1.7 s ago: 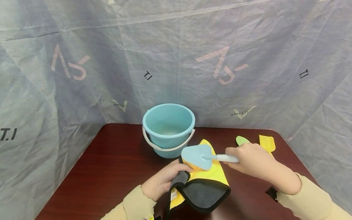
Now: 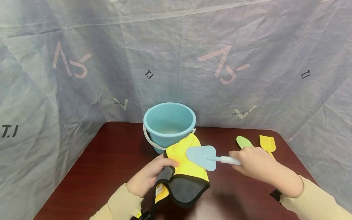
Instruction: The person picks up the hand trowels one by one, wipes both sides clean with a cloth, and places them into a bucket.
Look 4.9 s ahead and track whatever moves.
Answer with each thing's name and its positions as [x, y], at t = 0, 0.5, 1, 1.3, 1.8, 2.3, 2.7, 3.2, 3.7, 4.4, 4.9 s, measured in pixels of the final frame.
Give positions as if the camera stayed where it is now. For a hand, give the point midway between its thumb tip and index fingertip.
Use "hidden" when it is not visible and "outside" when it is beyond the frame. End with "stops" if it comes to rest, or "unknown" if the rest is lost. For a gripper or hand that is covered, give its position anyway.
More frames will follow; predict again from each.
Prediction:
yellow and grey cloth: [184, 171] [176, 171] [171, 170] [167, 169] [162, 169] [171, 170] [185, 177] [198, 180] [203, 179] [200, 177] [192, 176]
left hand: [182, 161] [176, 161] [169, 161] [164, 159] [159, 161] [169, 162] [184, 168] [198, 169] [201, 168] [198, 166] [192, 163]
right hand: [239, 163] [240, 164] [241, 165] [241, 166] [242, 165] [240, 165] [237, 164] [232, 164] [231, 164] [232, 163] [235, 164]

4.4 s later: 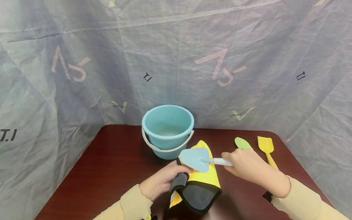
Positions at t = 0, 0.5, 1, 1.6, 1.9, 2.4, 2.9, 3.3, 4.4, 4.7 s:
light blue trowel with white handle: [202, 159] [204, 160] [206, 163] [207, 164] [207, 164] [207, 166] [208, 166] [209, 164] [206, 158] [204, 157]
yellow and grey cloth: [198, 178] [191, 177] [184, 177] [177, 177] [173, 178] [169, 178] [161, 177] [157, 177] [179, 180] [186, 181]
left hand: [196, 168] [191, 165] [183, 166] [177, 167] [173, 167] [168, 168] [159, 167] [154, 169] [180, 171] [188, 170]
right hand: [230, 164] [233, 165] [233, 166] [235, 167] [235, 167] [235, 168] [237, 168] [238, 166] [236, 163] [233, 161]

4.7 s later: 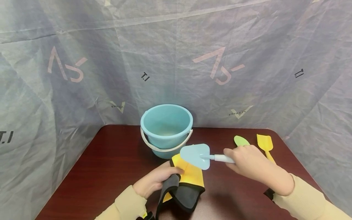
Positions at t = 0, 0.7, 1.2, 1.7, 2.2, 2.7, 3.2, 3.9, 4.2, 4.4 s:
yellow and grey cloth: [185, 181] [197, 181] [201, 179] [200, 179] [194, 177] [190, 175] [185, 174] [178, 174] [174, 173] [171, 172]
left hand: [187, 169] [197, 167] [200, 168] [200, 168] [194, 166] [190, 163] [185, 163] [177, 164] [173, 163] [169, 163]

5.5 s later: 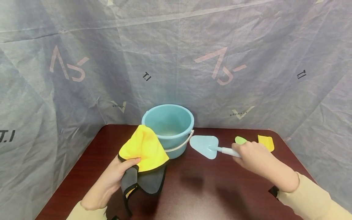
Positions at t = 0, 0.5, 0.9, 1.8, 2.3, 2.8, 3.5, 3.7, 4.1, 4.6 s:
light blue trowel with white handle: [211, 147] [202, 128] [191, 117] [175, 119] [170, 125] [167, 130] [168, 133] [167, 133] [168, 134] [171, 134]
yellow and grey cloth: [144, 160] [143, 159] [147, 159] [159, 161] [161, 162] [166, 163] [163, 162] stops
left hand: [142, 155] [143, 153] [149, 156] [155, 164] [156, 165] stops
right hand: [238, 156] [228, 138] [217, 125] [192, 122] [185, 124] [178, 128] [173, 131] [173, 131] [174, 131] [176, 126]

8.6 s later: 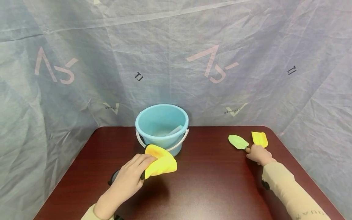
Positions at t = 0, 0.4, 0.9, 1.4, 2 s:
green trowel with wooden handle: [242, 145] [242, 144] [240, 143] [243, 139] [237, 134]
left hand: [148, 166] [148, 166] [146, 164] [145, 162] [144, 159]
right hand: [251, 157] [252, 155] [251, 152] [255, 150] [253, 145]

